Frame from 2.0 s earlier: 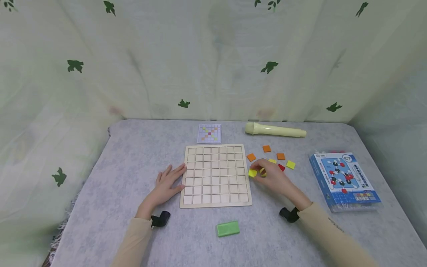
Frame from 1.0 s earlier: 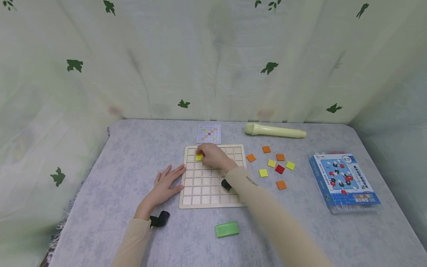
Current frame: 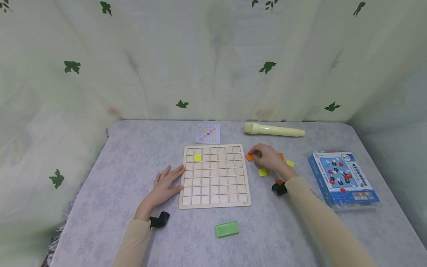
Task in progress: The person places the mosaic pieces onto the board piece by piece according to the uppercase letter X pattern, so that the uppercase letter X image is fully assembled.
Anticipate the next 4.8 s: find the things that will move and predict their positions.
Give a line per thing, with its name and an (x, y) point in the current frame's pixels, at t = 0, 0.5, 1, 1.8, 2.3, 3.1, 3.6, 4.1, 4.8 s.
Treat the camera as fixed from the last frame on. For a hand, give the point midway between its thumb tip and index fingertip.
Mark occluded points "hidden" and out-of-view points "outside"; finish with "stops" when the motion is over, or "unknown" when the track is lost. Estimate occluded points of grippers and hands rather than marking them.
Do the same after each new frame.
orange square tile: (250, 157) (250, 158) (234, 157) (230, 156) stops
yellow square tile: (271, 162) (271, 162) (271, 162) (271, 162) (272, 163) (211, 164) (206, 165) stops
orange square tile: (265, 148) (265, 148) (265, 148) (265, 148) (265, 148) (265, 148) (265, 148) (266, 147) (248, 154)
right hand: (244, 156) (245, 158) (229, 156) (255, 156) (263, 164) (205, 164) (203, 163) (252, 150) (241, 155)

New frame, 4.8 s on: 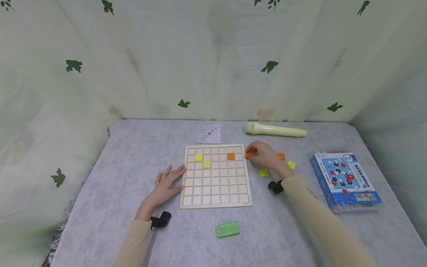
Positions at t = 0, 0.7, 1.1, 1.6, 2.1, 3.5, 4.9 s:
orange square tile: (250, 154) (223, 163) stops
red square tile: (281, 169) (281, 169) (280, 169) (279, 168) (262, 162) (215, 172) (215, 172)
right hand: (242, 155) (217, 164) (250, 163) (271, 170) (253, 165) (244, 168) (268, 186)

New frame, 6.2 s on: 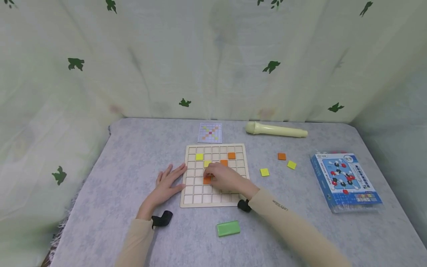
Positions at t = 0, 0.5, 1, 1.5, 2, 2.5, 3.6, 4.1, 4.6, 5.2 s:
yellow square tile: (265, 172) (264, 171) (250, 173) (225, 179) stops
orange square tile: (282, 156) (282, 156) (282, 156) (282, 156) (282, 156) (282, 156) (207, 182) (198, 190) stops
right hand: (202, 179) (253, 171) (244, 175) (220, 180) (234, 172) (274, 156) (201, 183) (192, 189) (243, 171) (281, 166)

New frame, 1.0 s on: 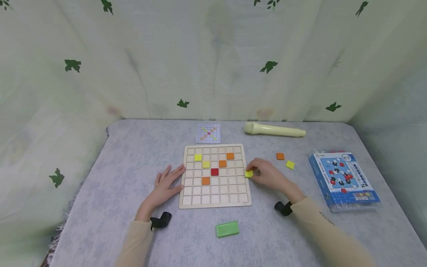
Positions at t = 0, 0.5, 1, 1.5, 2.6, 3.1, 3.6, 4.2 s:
yellow square tile: (249, 174) (224, 180) stops
orange square tile: (280, 156) (280, 156) (280, 156) (280, 156) (206, 183) (197, 190) stops
right hand: (242, 175) (219, 180) (233, 172) (272, 156) (199, 184) (190, 190) (242, 171) (279, 166)

